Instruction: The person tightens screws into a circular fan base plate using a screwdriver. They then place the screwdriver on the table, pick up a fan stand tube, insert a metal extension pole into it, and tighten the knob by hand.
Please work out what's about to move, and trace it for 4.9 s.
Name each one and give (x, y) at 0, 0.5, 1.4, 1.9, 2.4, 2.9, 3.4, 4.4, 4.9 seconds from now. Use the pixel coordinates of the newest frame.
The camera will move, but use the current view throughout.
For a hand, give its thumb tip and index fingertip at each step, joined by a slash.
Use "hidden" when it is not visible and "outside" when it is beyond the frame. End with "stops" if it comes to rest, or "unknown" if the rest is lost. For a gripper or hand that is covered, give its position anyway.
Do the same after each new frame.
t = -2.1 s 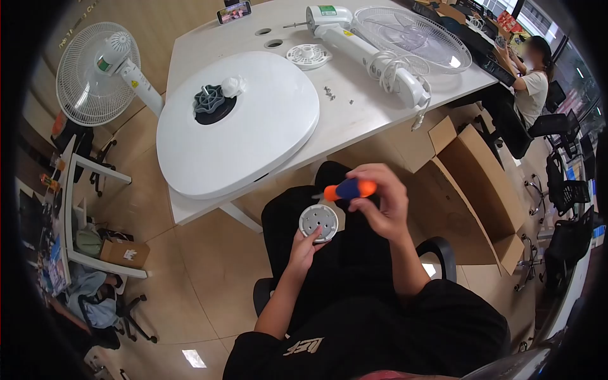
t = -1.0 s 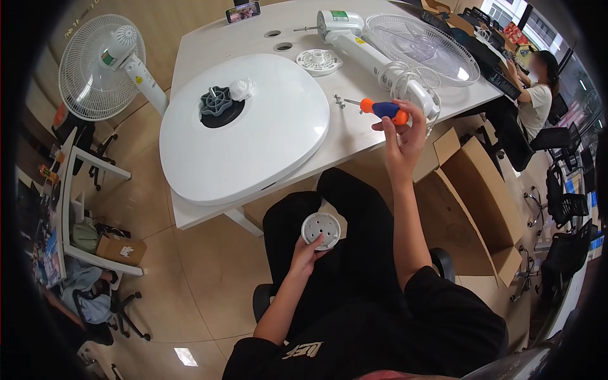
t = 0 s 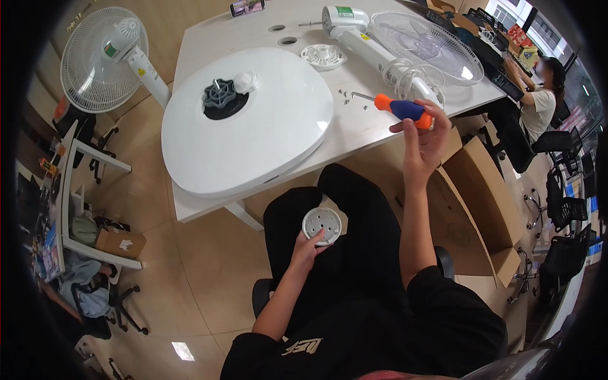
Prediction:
orange and blue screwdriver: (396, 106) (371, 211) (338, 231) (336, 232) (340, 233) (340, 235) (341, 237) stops
small metal screw: (352, 95) (318, 218) (312, 237) stops
right hand: (406, 120)/(424, 105) (390, 220)/(402, 196) (349, 237)/(350, 221) (347, 239)/(348, 224) (350, 240)/(352, 227) (351, 244)/(352, 231) (352, 244)/(352, 233) (346, 249)/(349, 234) unknown

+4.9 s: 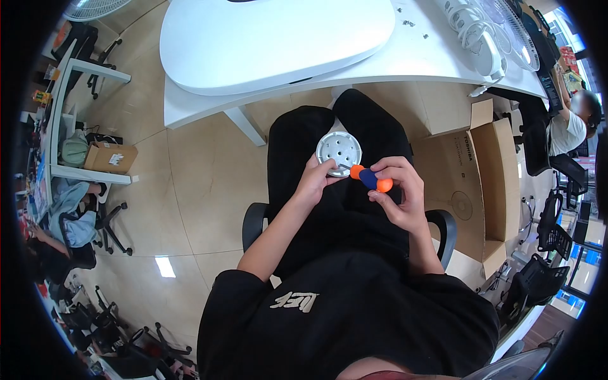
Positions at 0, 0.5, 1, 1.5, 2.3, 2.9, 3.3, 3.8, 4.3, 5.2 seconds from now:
orange and blue screwdriver: (365, 176) (363, 178) (363, 179) (361, 174) (357, 160) (358, 160) (359, 164) (363, 158) (353, 156) (351, 158)

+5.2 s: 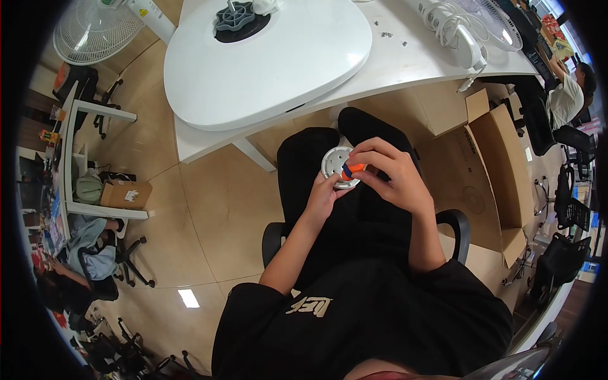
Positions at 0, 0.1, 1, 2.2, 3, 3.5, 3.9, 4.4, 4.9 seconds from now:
right hand: (359, 174)/(355, 164) (359, 174)/(355, 163) (361, 169)/(356, 153) (362, 174)/(358, 155) (362, 172)/(357, 157) (359, 174)/(355, 155) (363, 173)/(354, 151) stops

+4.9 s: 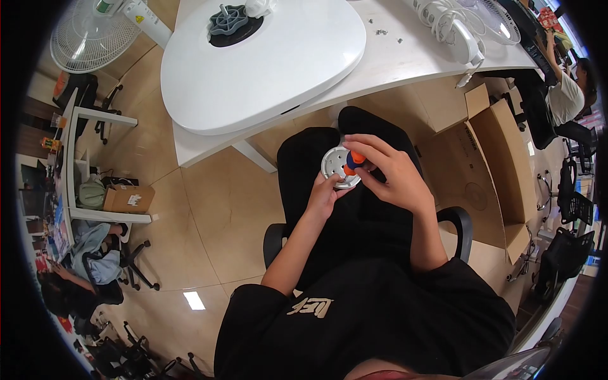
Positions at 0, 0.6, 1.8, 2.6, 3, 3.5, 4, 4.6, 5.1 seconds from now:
orange and blue screwdriver: (353, 161) (353, 162) (353, 165) (356, 169) (362, 164) (371, 163) (452, 111) (443, 77) (429, 67)
white fan stand tube with round metal plate: (339, 167) (339, 168) (339, 168) (340, 168) (338, 168) (339, 166) (341, 167) (353, 167) (360, 169)
left hand: (342, 176)/(338, 159) (342, 177)/(338, 159) (340, 176)/(339, 159) (340, 174)/(338, 160) (341, 175)/(338, 160) (340, 178)/(338, 160) (340, 180)/(336, 162) (351, 179)/(348, 161) (345, 189)/(347, 163)
right hand: (358, 171)/(350, 149) (360, 171)/(348, 146) (359, 174)/(346, 149) (357, 179)/(353, 159) (356, 174)/(361, 154) (364, 176)/(368, 155) (450, 129)/(471, 119) (440, 99)/(454, 88) (425, 90)/(438, 79)

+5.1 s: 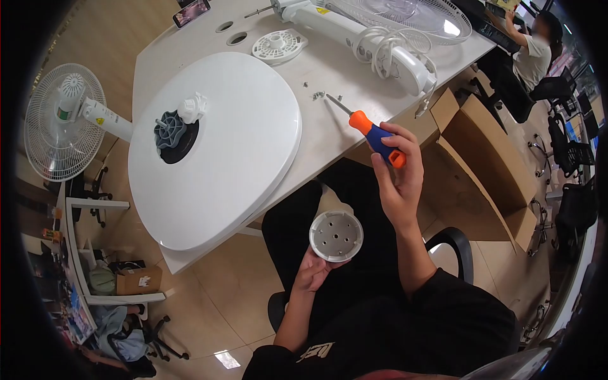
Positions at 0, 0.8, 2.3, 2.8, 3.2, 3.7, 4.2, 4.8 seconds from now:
orange and blue screwdriver: (371, 130) (377, 128) (370, 223) (370, 223) (372, 220) (378, 212) (382, 201) (375, 206)
white fan stand tube with round metal plate: (335, 236) (338, 238) (324, 233) stops
small metal screw: (322, 95) (330, 91) (318, 240) (321, 238) (319, 239) (324, 237) (332, 229) (327, 230)
left hand: (324, 261)/(324, 230) (323, 267)/(326, 233) (322, 248)/(312, 220) stops
right hand: (373, 156)/(383, 142) (379, 155)/(392, 141) (381, 226)/(384, 211) (381, 224)/(383, 210) (383, 218)/(386, 205) (391, 203)/(393, 192) (396, 185)/(396, 179) (388, 194)/(389, 185)

